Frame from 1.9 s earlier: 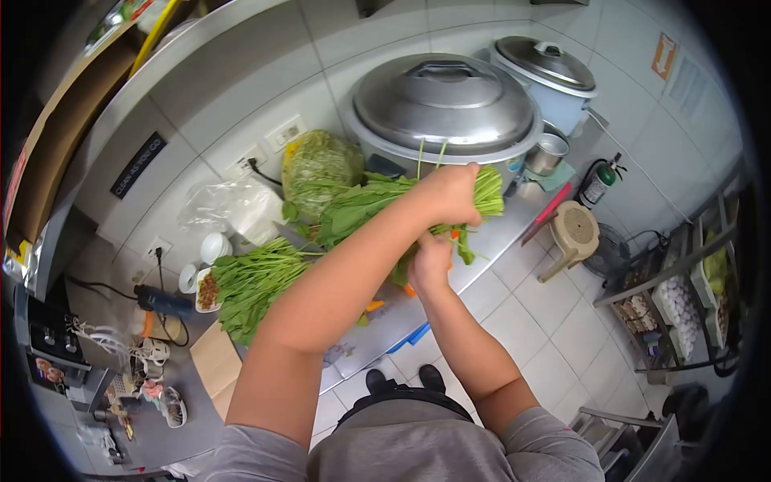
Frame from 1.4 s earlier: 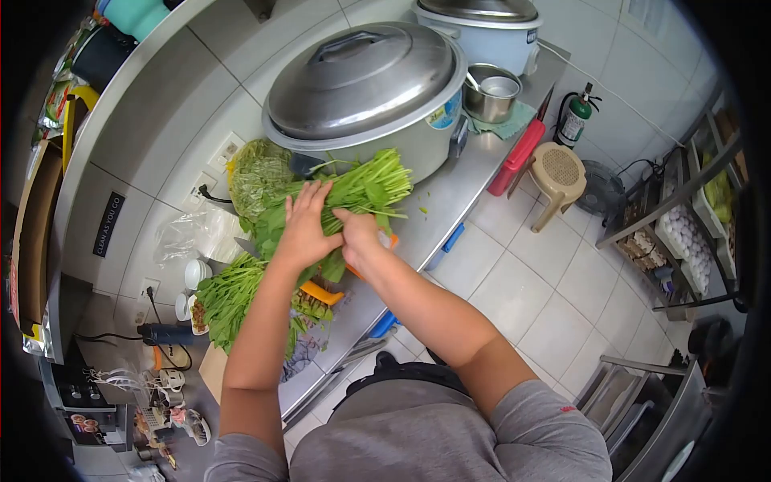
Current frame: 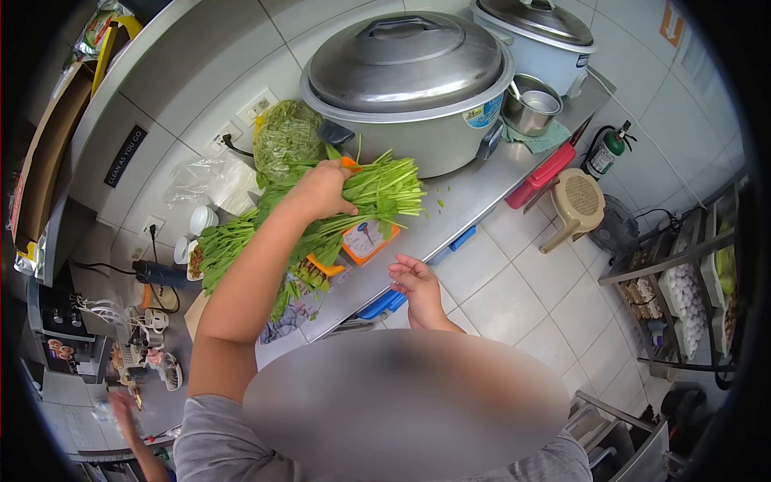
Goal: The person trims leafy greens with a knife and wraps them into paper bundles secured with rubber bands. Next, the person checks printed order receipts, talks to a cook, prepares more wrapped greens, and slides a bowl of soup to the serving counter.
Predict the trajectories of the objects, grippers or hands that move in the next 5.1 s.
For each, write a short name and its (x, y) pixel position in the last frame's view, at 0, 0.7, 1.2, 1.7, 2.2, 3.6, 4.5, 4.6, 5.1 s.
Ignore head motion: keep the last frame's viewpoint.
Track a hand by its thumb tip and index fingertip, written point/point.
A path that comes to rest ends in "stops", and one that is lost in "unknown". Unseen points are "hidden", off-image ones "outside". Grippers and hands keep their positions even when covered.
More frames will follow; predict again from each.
large bunch of leafy greens: (343, 199) (332, 200) (329, 206) stops
small handful of leafy greens: hidden hidden (334, 161) (338, 168) (336, 169) (335, 163) (160, 175) (182, 210) (229, 253)
left hand: (351, 213)/(350, 173) (344, 206)/(341, 164) (338, 182)/(331, 159) (335, 188)/(335, 166) (321, 180)/(328, 161) (328, 184)/(333, 162) (161, 181)/(159, 161) (177, 215)/(171, 199) (241, 272)/(228, 249)

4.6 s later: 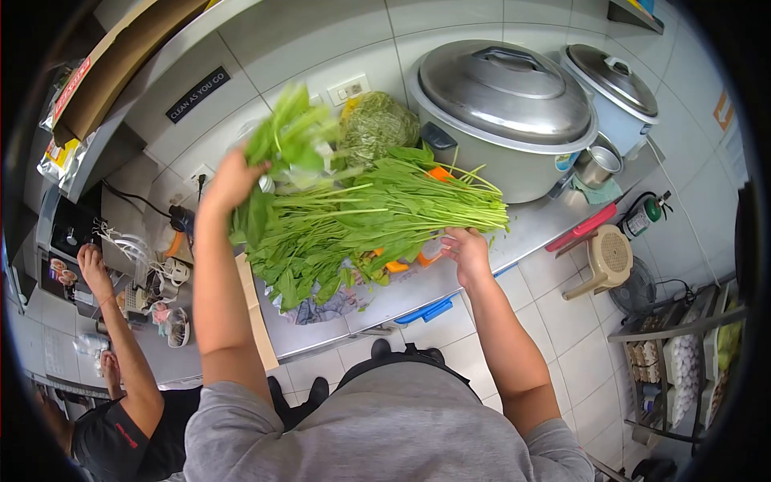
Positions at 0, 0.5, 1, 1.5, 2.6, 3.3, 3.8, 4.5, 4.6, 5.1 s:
large bunch of leafy greens: (419, 205) (419, 205) (419, 205) (427, 210) (421, 202) (244, 173) (225, 306) (243, 313) (244, 313) (229, 309)
small handful of leafy greens: (275, 163) (289, 224) hidden hidden hidden hidden hidden hidden hidden hidden
orange-handled knife: (392, 264) (392, 264) (392, 264) (392, 264) (392, 264) (392, 264) (343, 218) (252, 246) (217, 276) (195, 282)
left hand: (269, 166)/(264, 147) (298, 246)/(288, 220) (418, 240)/(423, 183) (465, 205)/(454, 147) (428, 215)/(430, 189) (242, 195)/(239, 171) (218, 312)/(217, 298) (233, 336)/(218, 298) (232, 335)/(220, 299) (223, 334)/(207, 297)
right hand: (449, 227)/(450, 223) (445, 233)/(448, 229) (458, 260)/(456, 235) (442, 279)/(440, 254) (497, 224)/(498, 212) (481, 220)/(481, 202) (370, 250)/(366, 229) (271, 265)/(278, 259) (238, 295)/(245, 281) (231, 304)/(232, 284)

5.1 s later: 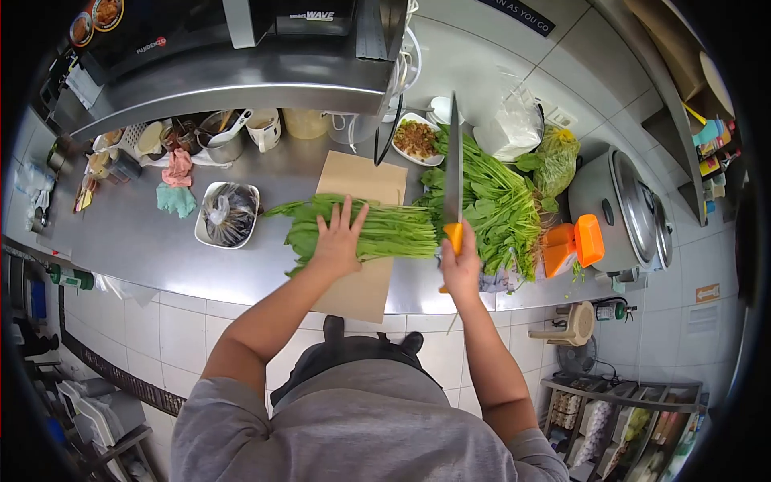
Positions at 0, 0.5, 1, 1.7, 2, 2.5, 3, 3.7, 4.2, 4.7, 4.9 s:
large bunch of leafy greens: (359, 229) (366, 240) (364, 246) (363, 242) (317, 247) (302, 198) (376, 216) (407, 225) (393, 220) (349, 223) (347, 226)
orange-handled knife: (453, 199) (429, 228) (395, 244) (370, 247) (376, 241) (289, 262) (314, 234) stops
left hand: (359, 265)/(364, 205) (378, 233)/(362, 204) (359, 283)/(359, 221) (354, 265)/(351, 237) (332, 247)/(323, 221) (319, 187)/(311, 150) (385, 217)/(387, 185) (424, 225)/(424, 199) (419, 221)/(408, 193) (365, 228)/(366, 196) (370, 224)/(371, 190)
right hand: (445, 244)/(461, 221) (427, 269)/(440, 246) (408, 307)/(416, 275) (381, 303)/(386, 269) (396, 309)/(402, 272) (279, 270)/(288, 249) (475, 278)/(488, 270) (517, 237)/(517, 231) (417, 233)/(408, 230) (354, 244)/(350, 237) (371, 283)/(376, 269)

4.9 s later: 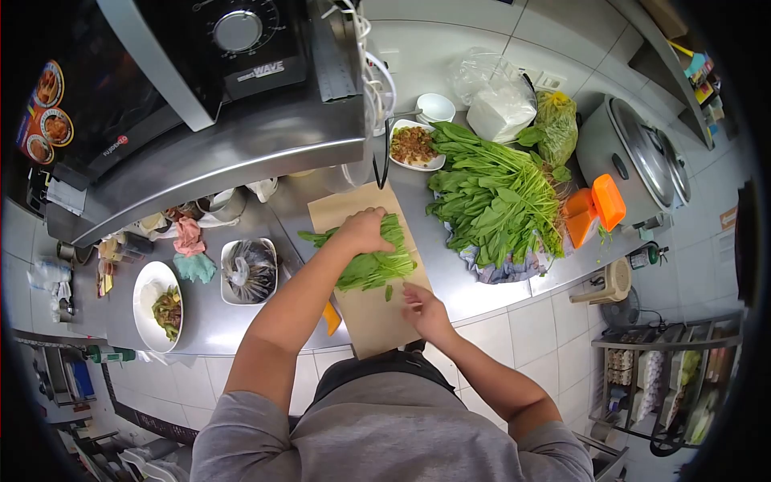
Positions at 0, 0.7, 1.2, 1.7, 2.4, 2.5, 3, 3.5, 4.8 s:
large bunch of leafy greens: (367, 255) (381, 257) (415, 251) (414, 247) (405, 266) (399, 265) (386, 268) (405, 267) (392, 274)
loose leaf scraps: (604, 233) (604, 233) (604, 233) (610, 240) (623, 252) (606, 246) hidden hidden hidden
left hand: (389, 249)/(381, 213) (410, 254)/(399, 208) (421, 238)/(406, 195) (425, 229)/(402, 203) (397, 208)/(384, 208) (389, 210)/(382, 209) (378, 192)/(375, 207) (410, 225)/(389, 196) (400, 233)/(392, 220)
right hand: (404, 307)/(406, 291) (498, 306)/(506, 273) (602, 242)/(617, 249) (595, 213)/(602, 201) (637, 240)/(631, 243) (619, 223)/(613, 228) (374, 258)/(367, 244) (547, 215)/(548, 207) (419, 258)/(409, 246)

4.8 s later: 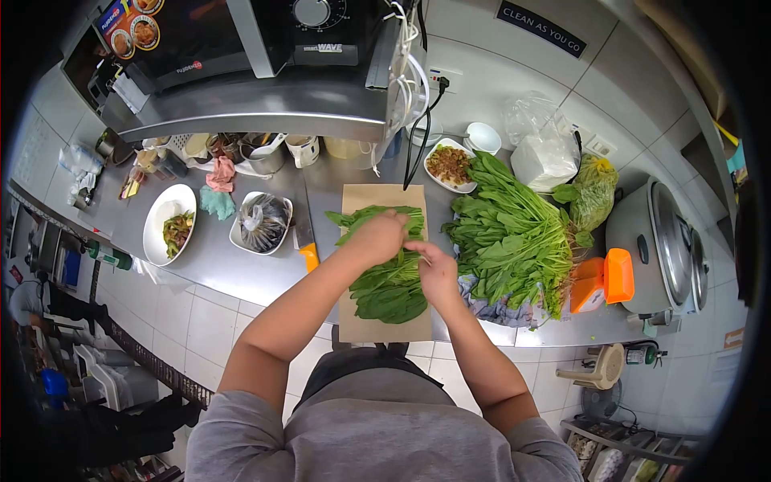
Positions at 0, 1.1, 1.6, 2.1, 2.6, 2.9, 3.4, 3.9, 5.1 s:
brown paper sheet: (384, 265) (381, 233) (388, 233) (394, 247) (395, 251) (392, 247) (393, 245) (402, 235) (205, 362)
left hand: (406, 233)/(403, 220) (387, 223)/(389, 223) (378, 201)/(382, 192) (369, 214)/(391, 200) (374, 218)/(391, 200) (392, 298)/(392, 258) (378, 287)/(384, 263) (387, 263)/(389, 235) (195, 387)/(205, 368)
right hand: (415, 261)/(409, 247) (409, 220)/(408, 209) (380, 225)/(380, 211) (381, 257)/(391, 258) (386, 259)/(397, 257) (398, 248)/(400, 247) (402, 283)/(403, 249) (392, 273)/(408, 242) (194, 399)/(200, 364)

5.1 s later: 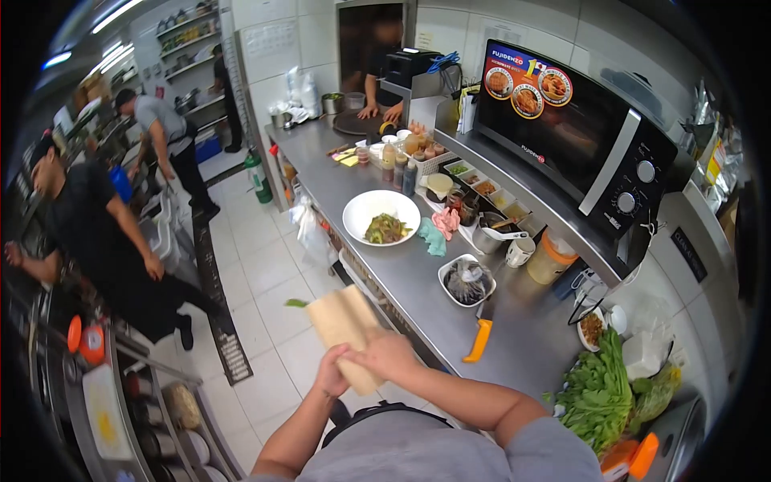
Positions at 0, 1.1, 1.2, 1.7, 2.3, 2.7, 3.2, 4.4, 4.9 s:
brown paper sheet: (349, 335) (312, 212) (325, 214) (345, 206) (340, 205) (336, 206) hidden hidden (352, 208)
metal spoon: hidden hidden hidden hidden (418, 201) (455, 205) hidden hidden hidden
left hand: (343, 346)/(360, 340) (302, 205)/(316, 206) (314, 208)/(328, 212) (337, 198)/(349, 203) (331, 199)/(343, 203) (325, 198)/(338, 203) unknown
right hand: (346, 354)/(371, 335) (481, 191)/(485, 192) (486, 201)/(488, 203) (519, 202)/(517, 201) (436, 196)/(432, 198) (474, 203)/(470, 203) (455, 185)/(459, 184) (443, 217)/(441, 216) (445, 222)/(446, 225)

